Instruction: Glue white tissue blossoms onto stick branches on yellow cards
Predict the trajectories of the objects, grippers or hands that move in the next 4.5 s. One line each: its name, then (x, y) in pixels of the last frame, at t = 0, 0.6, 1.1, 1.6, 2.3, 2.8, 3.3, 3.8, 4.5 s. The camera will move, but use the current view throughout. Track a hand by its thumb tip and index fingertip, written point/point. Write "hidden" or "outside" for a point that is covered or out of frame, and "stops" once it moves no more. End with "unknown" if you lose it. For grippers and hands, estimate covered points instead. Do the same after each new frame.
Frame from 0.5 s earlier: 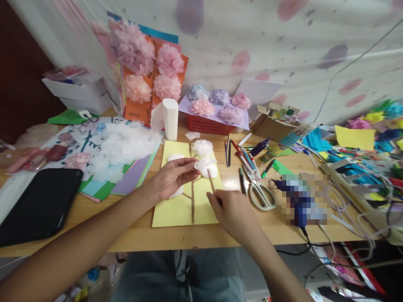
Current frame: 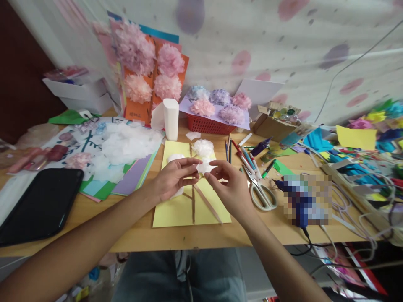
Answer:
left hand: (201, 167)/(200, 164) (204, 164)/(197, 168) (207, 171)/(201, 172) (205, 171)/(199, 168) (208, 180)/(204, 172) (208, 179)/(206, 170) (208, 179)/(204, 168) (207, 177)/(204, 168) (204, 167)/(202, 168)
right hand: (206, 174)/(208, 170) (204, 171)/(207, 177) (205, 171)/(205, 169) (204, 172)/(205, 179) (205, 178)/(203, 181) (205, 177)/(210, 178) (204, 175)/(203, 178) (207, 177)/(207, 179) (206, 196)/(211, 200)

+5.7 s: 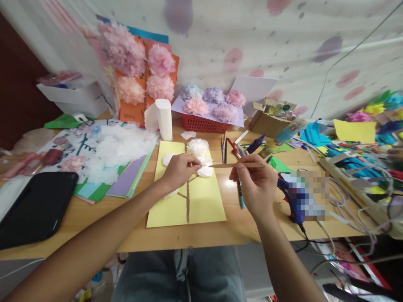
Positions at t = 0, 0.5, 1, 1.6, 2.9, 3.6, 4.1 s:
wooden craft stick: (236, 165) (226, 165) (226, 164) (222, 165) (213, 154) (222, 146) (222, 163)
right hand: (237, 165)/(235, 169) (228, 167)/(225, 170) (228, 166)/(225, 169) (223, 166)/(221, 169) (205, 157)/(205, 162) (223, 141)/(216, 153) (221, 155)/(221, 167)

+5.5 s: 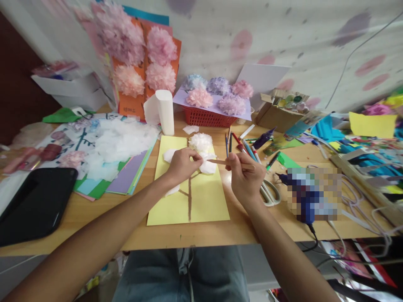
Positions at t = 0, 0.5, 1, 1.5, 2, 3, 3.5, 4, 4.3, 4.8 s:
wooden craft stick: (229, 164) (224, 164) (224, 164) (226, 163) (246, 161) hidden hidden (254, 182) (228, 187) (190, 196)
left hand: (199, 161)/(201, 162) (200, 161)/(202, 163) (201, 162)/(200, 156) (198, 163)/(200, 157) (194, 151)/(196, 152) (204, 150)/(203, 154) (196, 144)/(188, 154) (124, 175)/(123, 187) (106, 168)/(103, 175) (119, 151)/(112, 150)
right hand: (229, 153)/(227, 167) (219, 154)/(222, 169) (217, 154)/(221, 170) (228, 153)/(224, 168) (262, 149)/(241, 164) unknown

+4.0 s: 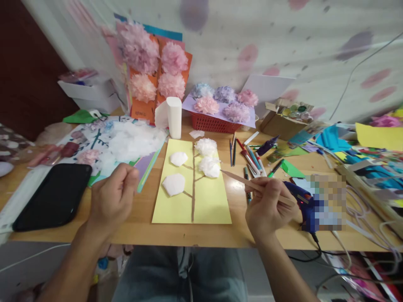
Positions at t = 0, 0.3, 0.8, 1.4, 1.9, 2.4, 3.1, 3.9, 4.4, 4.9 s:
wooden craft stick: (257, 186) (232, 190) (195, 197) (194, 196) (196, 194) (198, 198) stops
white tissue piece: hidden hidden hidden hidden (117, 149) (135, 122) (193, 155) (193, 159) (190, 160) (193, 156)
left hand: (137, 173)/(135, 184) (119, 166)/(115, 172) (131, 151)/(124, 150) (118, 148)/(119, 150) (117, 150)/(115, 145) (129, 117)/(140, 124) (195, 156)/(193, 145) (195, 155)/(195, 157) stops
right hand: (269, 179)/(247, 189) (240, 183)/(229, 195) (201, 206)/(191, 199) (201, 205)/(190, 199) (194, 215)/(191, 197) (202, 170)/(198, 170) (195, 158)/(199, 160) (195, 159)/(197, 161) (197, 165)/(190, 162) (197, 166)/(188, 163)

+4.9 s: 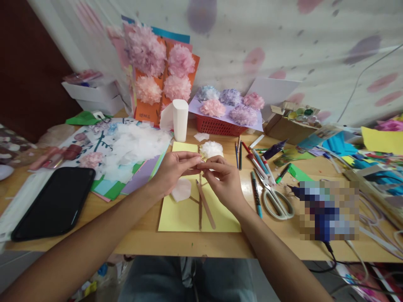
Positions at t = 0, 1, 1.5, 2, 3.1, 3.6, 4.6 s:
wooden craft stick: (206, 205) (206, 205) (206, 205) (206, 205) (206, 205) (206, 205) (214, 216)
white tissue piece: (202, 161) (204, 163) (202, 169) (204, 169) (207, 163) (216, 161) (216, 168)
left hand: (204, 158)/(202, 159) (206, 159)/(203, 159) (206, 171)/(204, 172) (204, 167)/(203, 167) (209, 166)/(206, 161) (211, 167)/(211, 168) (212, 173)/(214, 174)
right hand: (205, 171)/(196, 168) (205, 165)/(209, 166) (203, 170)/(203, 171) (206, 168)/(205, 167) (209, 164)/(212, 165) (229, 161)/(229, 161) (221, 249)/(215, 247)

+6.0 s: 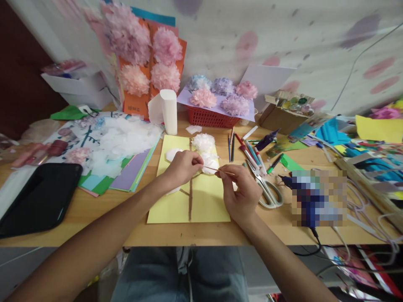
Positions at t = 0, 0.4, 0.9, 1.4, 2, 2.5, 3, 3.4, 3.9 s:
wooden craft stick: (220, 171) (221, 172) (219, 172) (218, 173) (225, 174) (226, 175) (225, 173) (227, 172) (233, 172)
left hand: (201, 167)/(204, 169) (199, 163)/(203, 164) (195, 158)/(198, 160) (192, 158)/(196, 159) (191, 159)/(196, 160) (199, 163)/(202, 161) (202, 166)/(204, 168) (202, 167)/(207, 164) (203, 165)/(206, 170)
right hand: (225, 174)/(220, 174) (225, 174)/(219, 174) (222, 175)/(216, 177) (222, 175)/(216, 177) (231, 177)/(226, 177) (230, 178)/(227, 178) (230, 178)/(228, 177) (233, 176)/(230, 176) (238, 176)/(235, 176)

